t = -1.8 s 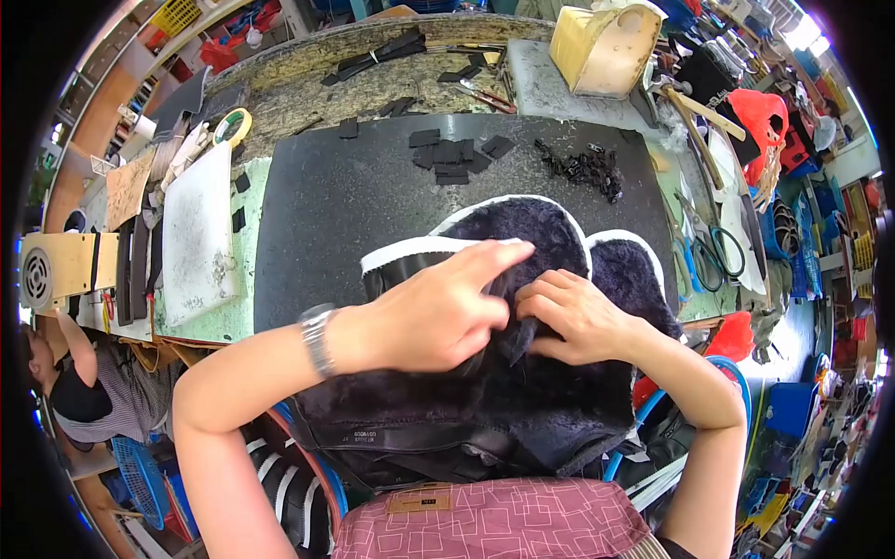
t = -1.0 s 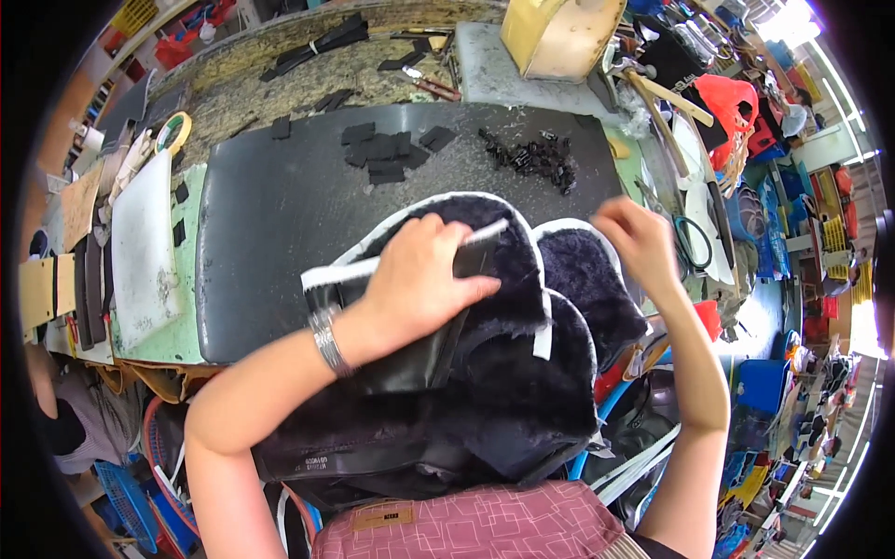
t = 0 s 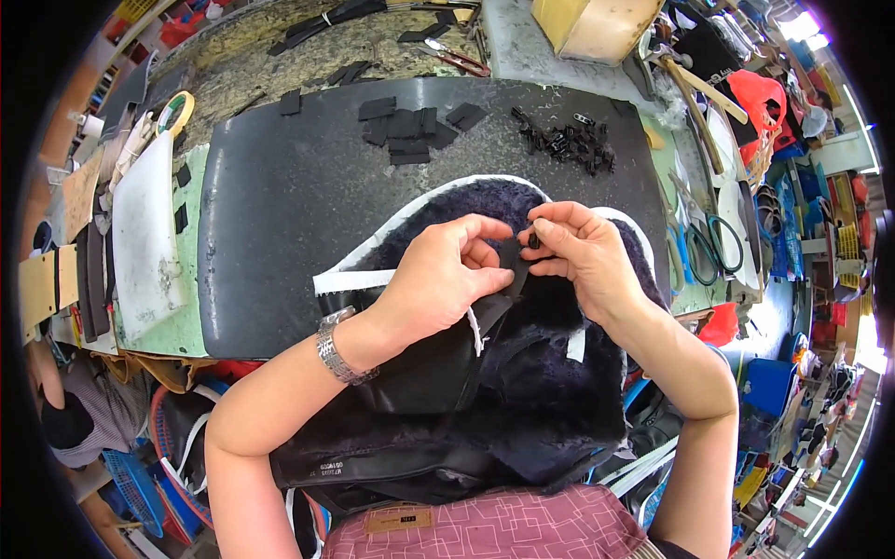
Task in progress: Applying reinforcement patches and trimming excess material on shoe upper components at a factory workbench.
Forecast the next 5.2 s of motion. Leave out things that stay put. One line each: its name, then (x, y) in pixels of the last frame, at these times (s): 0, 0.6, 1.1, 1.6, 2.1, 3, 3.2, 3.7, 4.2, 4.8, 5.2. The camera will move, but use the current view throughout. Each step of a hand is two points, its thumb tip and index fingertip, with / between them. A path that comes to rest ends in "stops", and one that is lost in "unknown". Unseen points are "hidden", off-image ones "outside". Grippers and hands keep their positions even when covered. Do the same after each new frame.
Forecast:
black fur-lined boot upper: (468, 342) (468, 347) (470, 346) (472, 332) (467, 344) (440, 344) (441, 345) (441, 360) (432, 354) (423, 366) (424, 361)
small black zipper slider: (534, 239) (521, 248) (512, 244) (510, 281) (498, 287) (477, 275) (476, 275) (488, 294) (483, 332) stops
left hand: (510, 275)/(505, 242) (511, 256)/(501, 256) (511, 250)/(502, 256) (524, 254)/(526, 253) (519, 253)/(518, 255) (470, 255)/(478, 257) (468, 255)/(476, 256) (488, 271)/(487, 284) (481, 260)/(482, 270) (501, 280)/(494, 282) (485, 257)/(484, 272)
right hand: (539, 223)/(529, 217) (530, 241)/(526, 236) (522, 249)/(521, 239) (574, 363)/(570, 346) (542, 316)/(549, 303) (509, 314)/(496, 226) (504, 318)/(490, 231) (504, 311)/(506, 226) (502, 345)/(496, 323) (492, 331)/(500, 321) (486, 329)/(495, 318)

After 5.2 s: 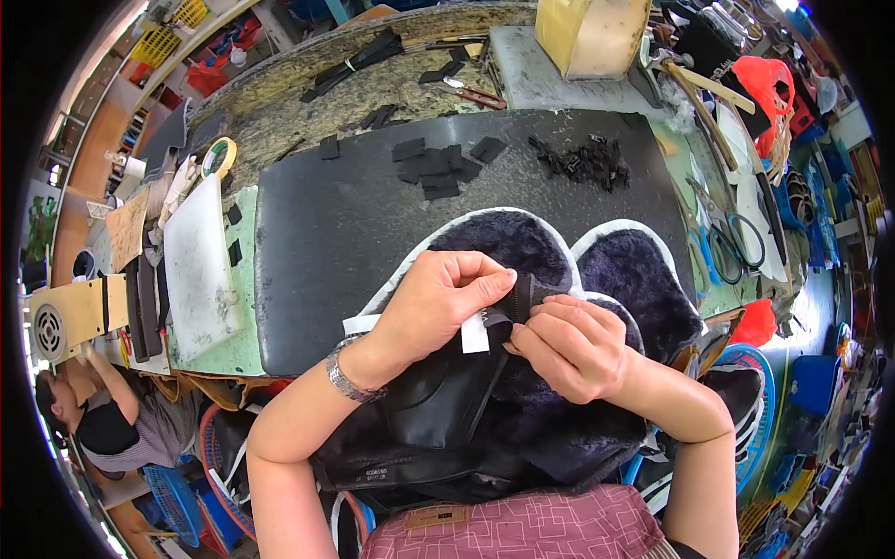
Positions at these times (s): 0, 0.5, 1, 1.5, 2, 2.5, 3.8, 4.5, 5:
black fur-lined boot upper: (461, 370) (455, 372) (406, 301) (418, 300) (527, 292) (505, 326) (504, 329) (504, 357) (449, 319)
green-handled scissors: (722, 229) (722, 229) (722, 229) (722, 229) (722, 229) (691, 281) (643, 300) (630, 311) (712, 205)
left hand: (511, 277)/(512, 290) (513, 285)/(505, 285) (368, 375)/(358, 329) (380, 375)/(369, 337) (520, 256)/(507, 256) (546, 262)/(538, 265) (558, 257)/(555, 254) (564, 267)/(557, 254) (417, 373)/(408, 342)
right hand: (516, 341)/(522, 330) (523, 335)/(521, 320) (509, 286)/(543, 205) (497, 286)/(516, 208) (717, 237)/(727, 214) (691, 336)/(712, 256) (650, 347)/(685, 315) (624, 355)/(674, 314) (701, 215)/(720, 232)

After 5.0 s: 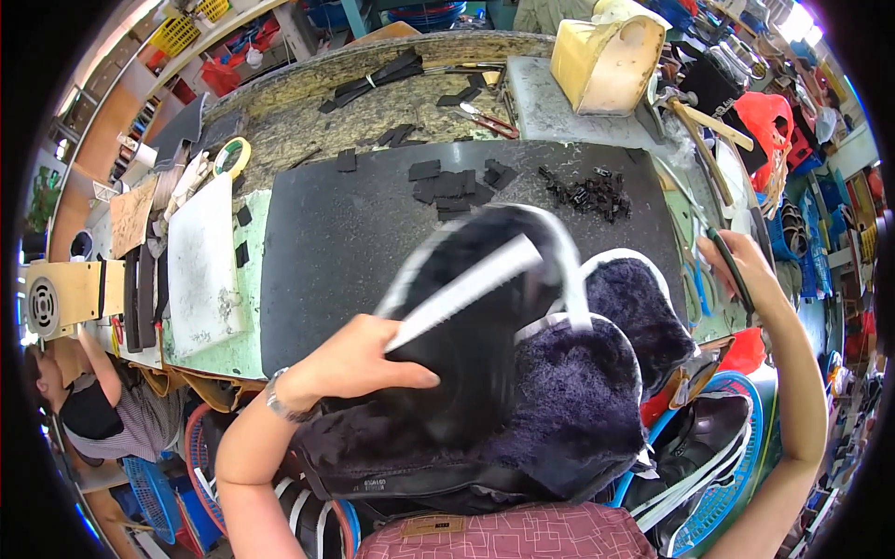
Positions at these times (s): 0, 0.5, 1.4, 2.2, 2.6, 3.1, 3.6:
black fur-lined boot upper: (468, 328) (303, 111) (347, 116) stops
black fur-lined boot upper: (552, 405) (552, 405) (534, 401) (536, 357) (529, 355) (516, 358) (513, 366)
green-handled scissors: (710, 238) (706, 252) (713, 263) stops
small black zipper slider: hidden hidden hidden hidden (618, 210) (564, 268) (548, 275)
left hand: (426, 381)/(417, 351) (328, 96)/(312, 109) (339, 531)/(362, 413) (527, 312)/(555, 251) (550, 317)/(533, 302) (529, 300)/(524, 248) (536, 285)/(531, 284)
right hand: (699, 247)/(716, 263) (719, 280)/(736, 254) (679, 418)/(669, 416) (607, 221)/(618, 208) (622, 219)/(624, 202) (566, 268)/(556, 256) (553, 280)/(543, 264)

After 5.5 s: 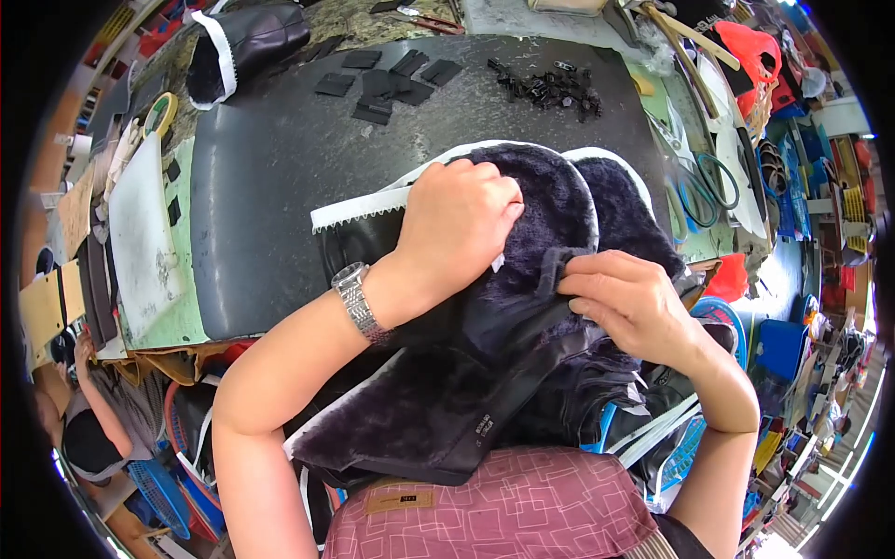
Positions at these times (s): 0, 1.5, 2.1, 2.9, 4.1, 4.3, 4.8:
black fur-lined boot upper: (475, 286) (476, 264) (403, 296) (410, 303) (403, 315) (407, 310) (416, 318)
small black zipper slider: hidden hidden (428, 211) (444, 230) hidden hidden hidden
left hand: (515, 209)/(509, 205) (497, 189)/(490, 184) (413, 196)/(427, 193) (429, 216)/(436, 221) (449, 214)/(456, 226) (451, 212)/(452, 226) (458, 210)/(458, 224)
right hand: (572, 308)/(576, 289) (562, 300)/(562, 288) (476, 249)/(456, 158) (467, 247)/(453, 156) (469, 268)/(443, 219) (477, 299)/(453, 278) (485, 288)/(469, 264)

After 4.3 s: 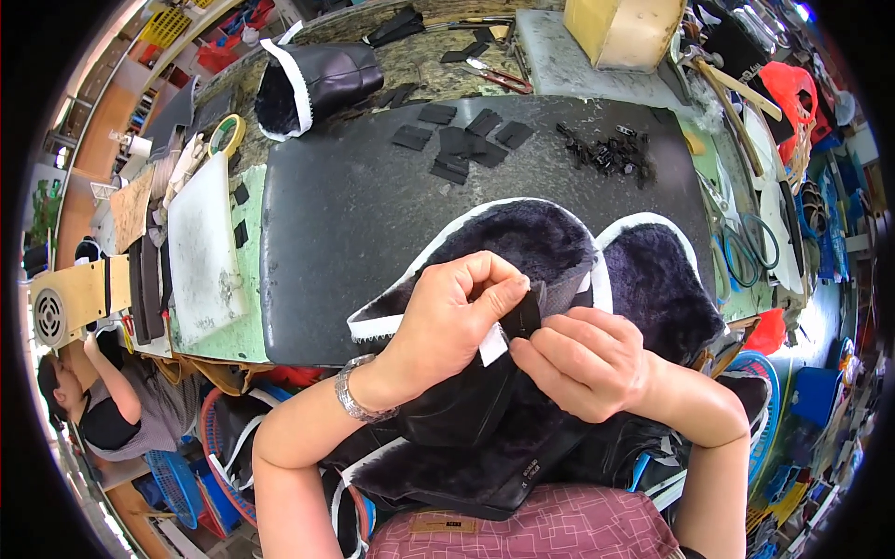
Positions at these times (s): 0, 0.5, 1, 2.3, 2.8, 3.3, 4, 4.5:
black fur-lined boot upper: (478, 366) (486, 372) (465, 223) (543, 317) (530, 328) (535, 329) (537, 313) (502, 309)
green-handled scissors: (736, 232) (736, 232) (736, 232) (738, 235) (700, 301) (661, 321) (647, 319) (762, 215)
left hand: (524, 282)/(523, 293) (531, 281)/(529, 292) (367, 202)/(381, 193) (583, 287)/(571, 272) (579, 284)/(565, 276) (575, 287)/(562, 279) (576, 277)/(563, 270) (464, 354)/(438, 350)
right hand: (540, 359)/(523, 343) (547, 350)/(538, 331) (575, 308)/(592, 286) (743, 264)/(753, 233) (689, 347)/(730, 283) (665, 368)/(705, 315) (645, 369)/(699, 334) (749, 214)/(770, 224)

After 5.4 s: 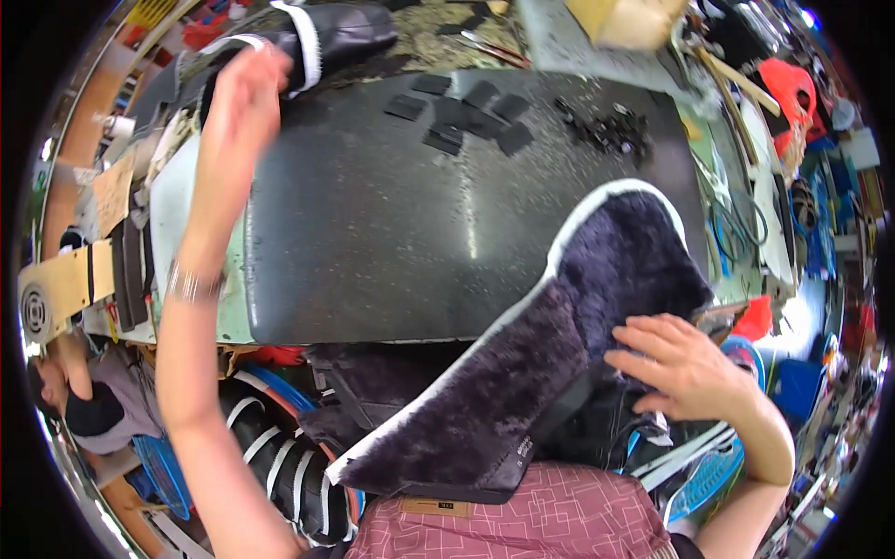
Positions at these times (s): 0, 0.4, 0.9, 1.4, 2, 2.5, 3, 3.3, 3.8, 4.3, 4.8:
black fur-lined boot upper: (538, 342) (546, 366) (520, 311) (531, 325) (519, 320) (525, 323) (527, 329) (526, 325) (520, 315) (512, 322) (527, 328)
small black zipper slider: hidden hidden hidden (592, 152) (602, 179) (600, 179) (590, 223) (582, 253) (568, 259) (552, 270) (553, 298)
left hand: (278, 93)/(273, 52) (376, 490)/(432, 458) (482, 314)/(501, 320) (553, 285)/(533, 262) (556, 306)/(544, 253) (564, 322)/(549, 257) (561, 303)/(530, 293) (534, 306)/(552, 266) (540, 273)/(541, 265) (540, 266)/(536, 261) (553, 276)/(547, 271)
right hand: (644, 406)/(616, 354) (665, 327)/(634, 301) (555, 344)/(533, 309) (602, 164)/(596, 149) (621, 191)/(621, 182) (601, 188)/(614, 177) (587, 264)/(585, 252) (596, 258)/(593, 243) (578, 250)/(563, 235) (564, 284)/(564, 265) (611, 378)/(607, 364)

